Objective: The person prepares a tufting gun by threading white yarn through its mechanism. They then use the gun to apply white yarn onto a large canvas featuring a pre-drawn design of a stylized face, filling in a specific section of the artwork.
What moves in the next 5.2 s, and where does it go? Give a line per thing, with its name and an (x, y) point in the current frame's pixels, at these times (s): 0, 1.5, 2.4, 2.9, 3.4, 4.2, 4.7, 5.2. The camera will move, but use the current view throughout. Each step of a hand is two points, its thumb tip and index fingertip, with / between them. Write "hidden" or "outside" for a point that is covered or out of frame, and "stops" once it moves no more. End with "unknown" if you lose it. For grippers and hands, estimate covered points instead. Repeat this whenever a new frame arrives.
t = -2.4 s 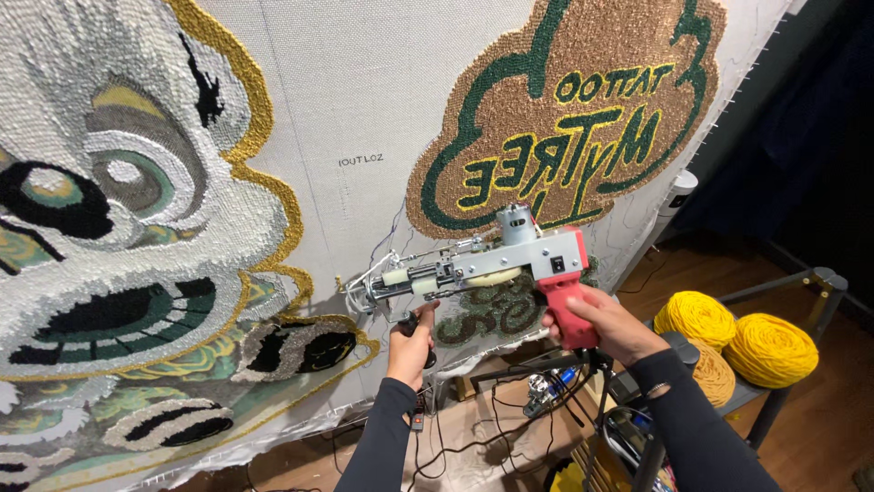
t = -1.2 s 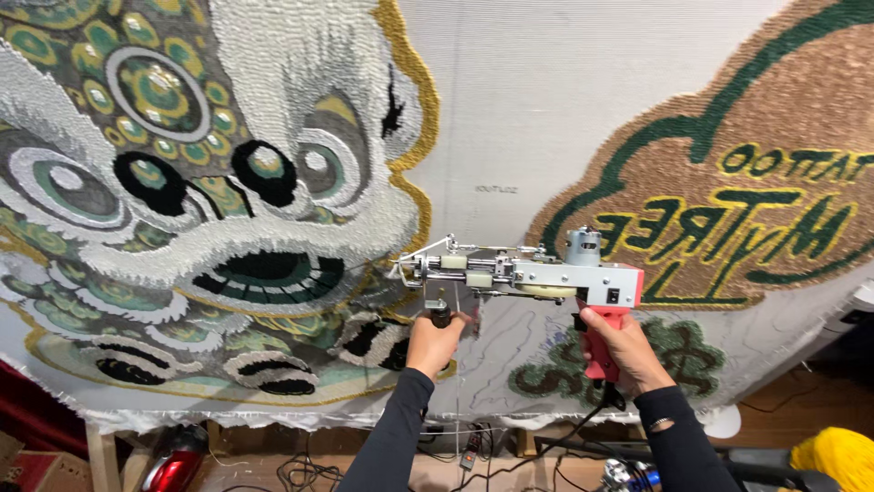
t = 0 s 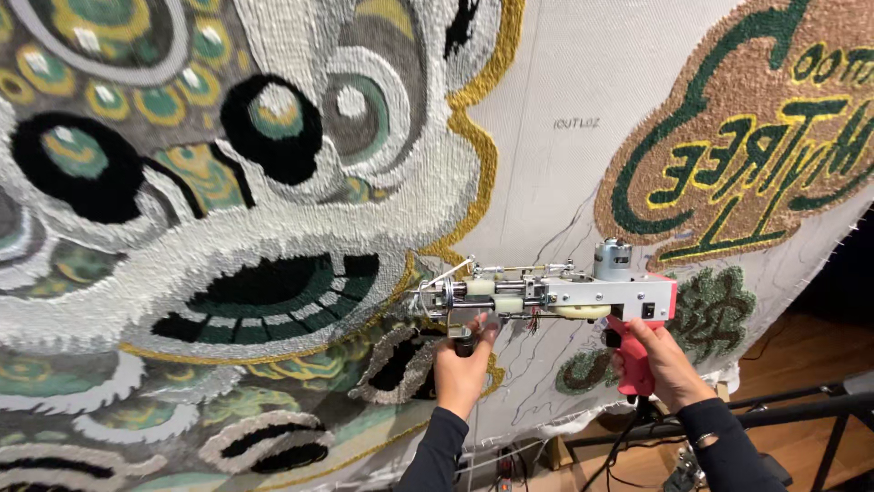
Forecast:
pink and silver tufting gun: (574, 297) (374, 346) (210, 457) outside outside outside outside outside
white yarn strand: (477, 410) (280, 487) outside outside outside outside outside outside
left hand: (490, 331)/(487, 321) (276, 373)/(295, 368) (131, 450)/(169, 441) outside outside outside outside outside
right hand: (634, 318)/(622, 327) (428, 383)/(422, 375) outside/(221, 482) outside (25, 301)/(52, 258) outside/(44, 486) outside outside

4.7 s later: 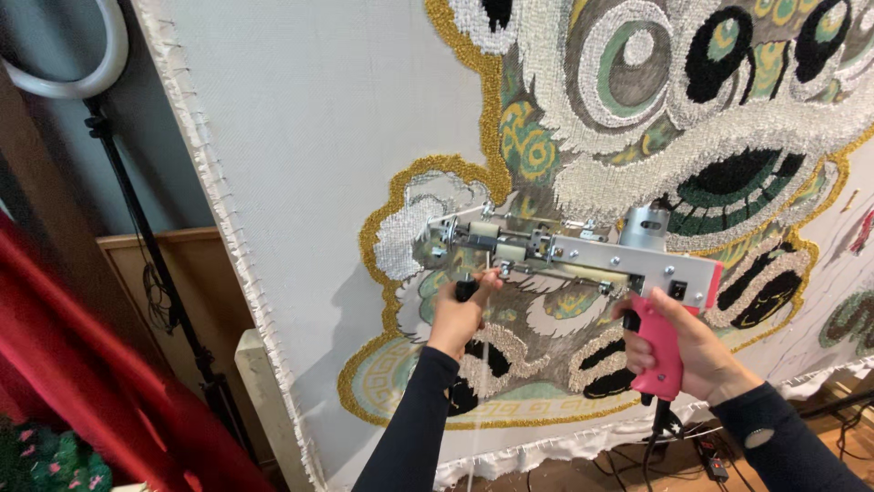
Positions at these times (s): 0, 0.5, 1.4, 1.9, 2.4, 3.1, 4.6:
pink and silver tufting gun: (604, 260) (595, 255) (591, 258) (600, 252) (599, 242) (585, 233) (579, 233)
white yarn strand: (485, 369) (478, 391) (468, 402) (466, 399) (467, 397) (463, 390) (457, 395)
left hand: (493, 276)/(497, 279) (481, 274)/(483, 283) (479, 284)/(477, 286) (482, 282)/(483, 288) (480, 284)/(485, 291) (475, 273)/(475, 282) (473, 274)/(471, 285)
right hand: (656, 294)/(616, 316) (650, 296)/(619, 319) (643, 304)/(618, 329) (651, 299)/(622, 325) (650, 286)/(616, 320) (630, 281)/(603, 316) (616, 281)/(608, 309)

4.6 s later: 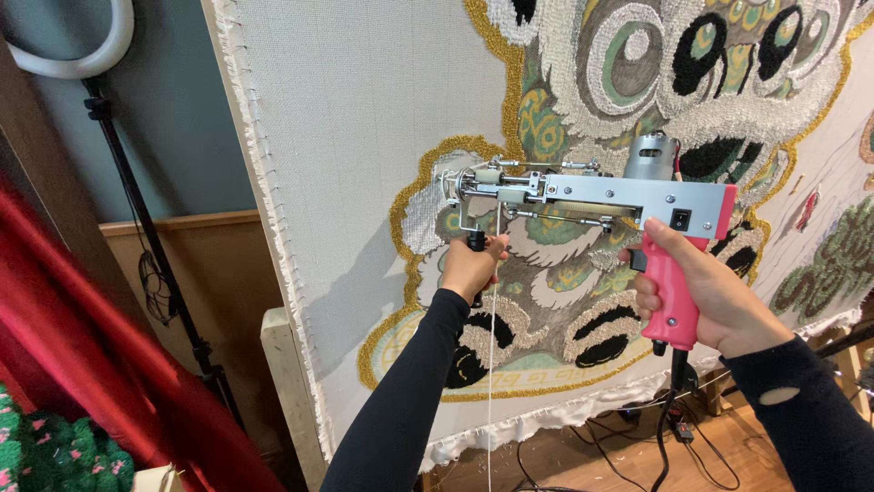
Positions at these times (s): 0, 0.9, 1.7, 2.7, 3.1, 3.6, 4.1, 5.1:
pink and silver tufting gun: (609, 194) (571, 193) (551, 190) (540, 201) (546, 196) (555, 193) (557, 195) (624, 189)
white yarn strand: (492, 348) (472, 340) (459, 333) (462, 333) (469, 330) (488, 319) (500, 320) (478, 329)
left hand: (504, 239)/(499, 250) (476, 219)/(473, 232) (466, 229)/(459, 239) (459, 217)/(453, 236) (460, 208)/(455, 230) (464, 207)/(459, 229) (464, 207)/(456, 227) (504, 231)/(507, 240)
right hand: (651, 227)/(640, 254) (582, 234)/(576, 247) (557, 224)/(543, 252) (547, 239)/(539, 261) (546, 242)/(543, 260) (554, 240)/(550, 260) (558, 244)/(552, 262) (662, 238)/(613, 253)

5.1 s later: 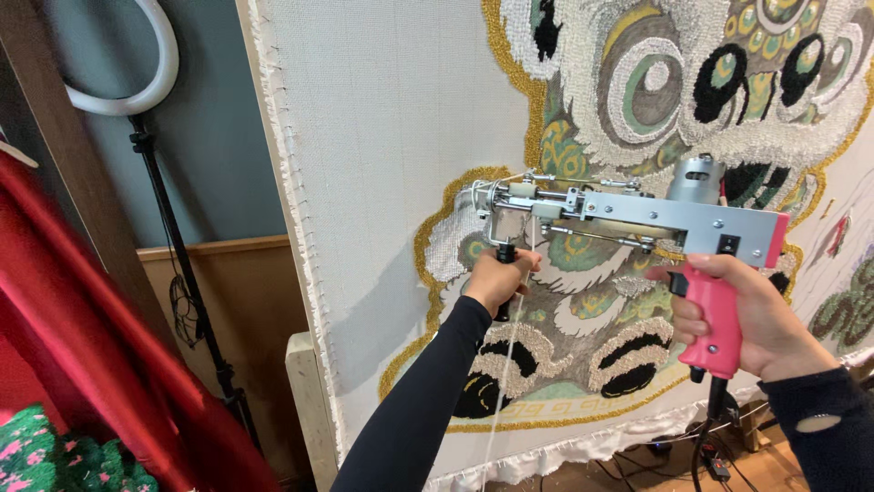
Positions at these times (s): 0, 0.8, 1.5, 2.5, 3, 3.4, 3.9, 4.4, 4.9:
pink and silver tufting gun: (653, 213) (646, 222) (642, 218) (614, 216) (591, 213) (588, 214) (583, 215) (594, 211) (601, 211)
white yarn strand: (509, 353) (524, 359) (519, 357) (509, 357) (490, 346) (487, 346) (494, 349) (539, 340) (555, 337)
left hand: (533, 255)/(535, 263) (536, 264)/(536, 269) (533, 265)/(535, 274) (523, 254)/(515, 264) (502, 242)/(498, 249) (500, 244)/(493, 254) (494, 237)/(490, 251) (500, 230)/(493, 244) (503, 230)/(495, 243)
right hand: (697, 260)/(646, 276) (693, 267)/(647, 285) (686, 262)/(644, 282) (639, 260)/(623, 269) (602, 258)/(588, 274) (599, 257)/(591, 273) (593, 259)/(588, 280) (602, 255)/(596, 278) (611, 254)/(599, 276)

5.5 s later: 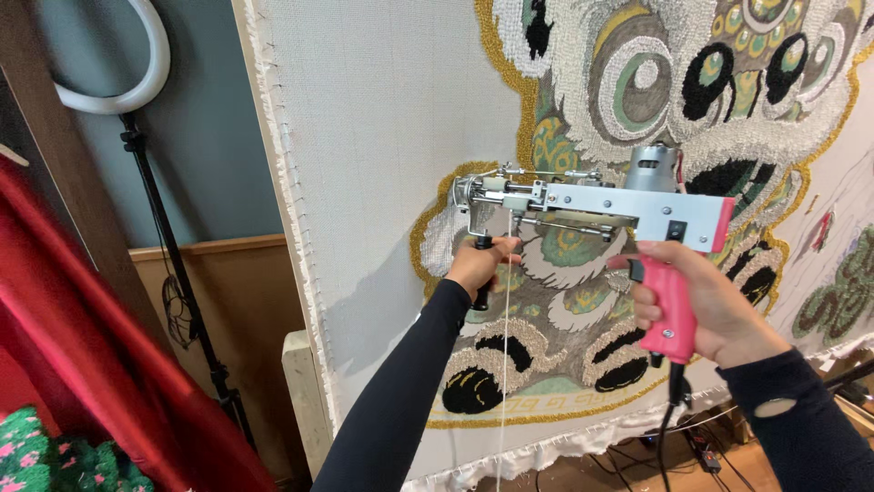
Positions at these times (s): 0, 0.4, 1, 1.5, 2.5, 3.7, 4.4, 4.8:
pink and silver tufting gun: (613, 205) (644, 210) (625, 216) (617, 211) (558, 218) (573, 214) (629, 214) (649, 214)
white yarn strand: (505, 348) (515, 354) (505, 357) (503, 354) (481, 346) (511, 339) (504, 353) (534, 349)
left hand: (513, 240)/(513, 246) (525, 258)/(525, 264) (512, 267)/(517, 273) (511, 264)/(510, 272) (486, 239)/(482, 248) (485, 231)/(479, 243) (522, 245)/(515, 250) (534, 244)/(537, 252)
right hand: (649, 248)/(612, 266) (689, 257)/(642, 275) (667, 258)/(626, 278) (655, 253)/(618, 273) (571, 262)/(564, 272) (581, 257)/(573, 277) (667, 259)/(626, 277) (691, 262)/(644, 279)

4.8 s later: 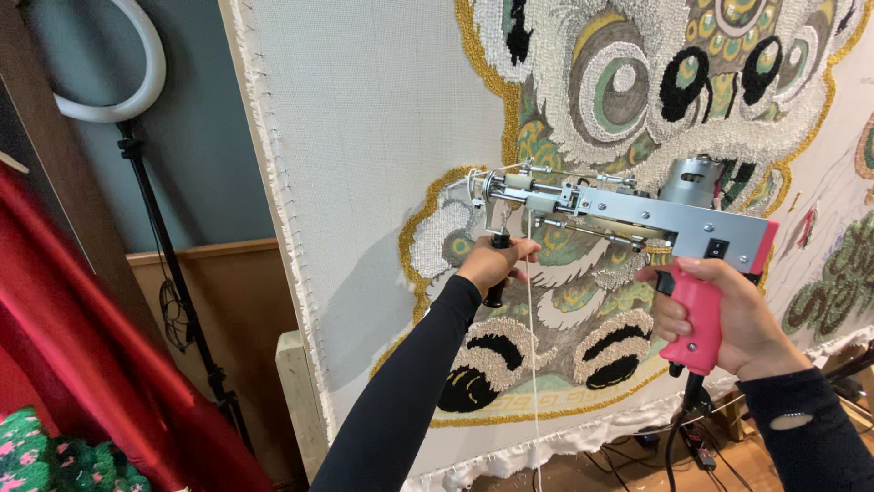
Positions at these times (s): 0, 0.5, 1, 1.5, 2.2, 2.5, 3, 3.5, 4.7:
pink and silver tufting gun: (646, 215) (631, 223) (618, 222) (601, 215) (562, 216) (559, 218) (566, 218) (581, 220) (611, 215)
white yarn strand: (533, 348) (525, 357) (515, 361) (504, 357) (487, 345) (485, 341) (511, 338) (552, 289) (511, 357)
left hand: (533, 244)/(535, 252) (525, 258)/(530, 263) (510, 271)/(515, 275) (504, 267)/(505, 274) (487, 242)/(483, 250) (479, 237)/(475, 249) (482, 233)/(478, 247) (491, 236)/(488, 242) (516, 256)/(516, 261)
right hand: (687, 263)/(641, 279) (672, 267)/(630, 286) (658, 266)/(619, 284) (636, 254)/(604, 275) (575, 257)/(565, 274) (567, 260)/(563, 278) (575, 258)/(570, 272) (594, 261)/(572, 276) (648, 256)/(610, 274)

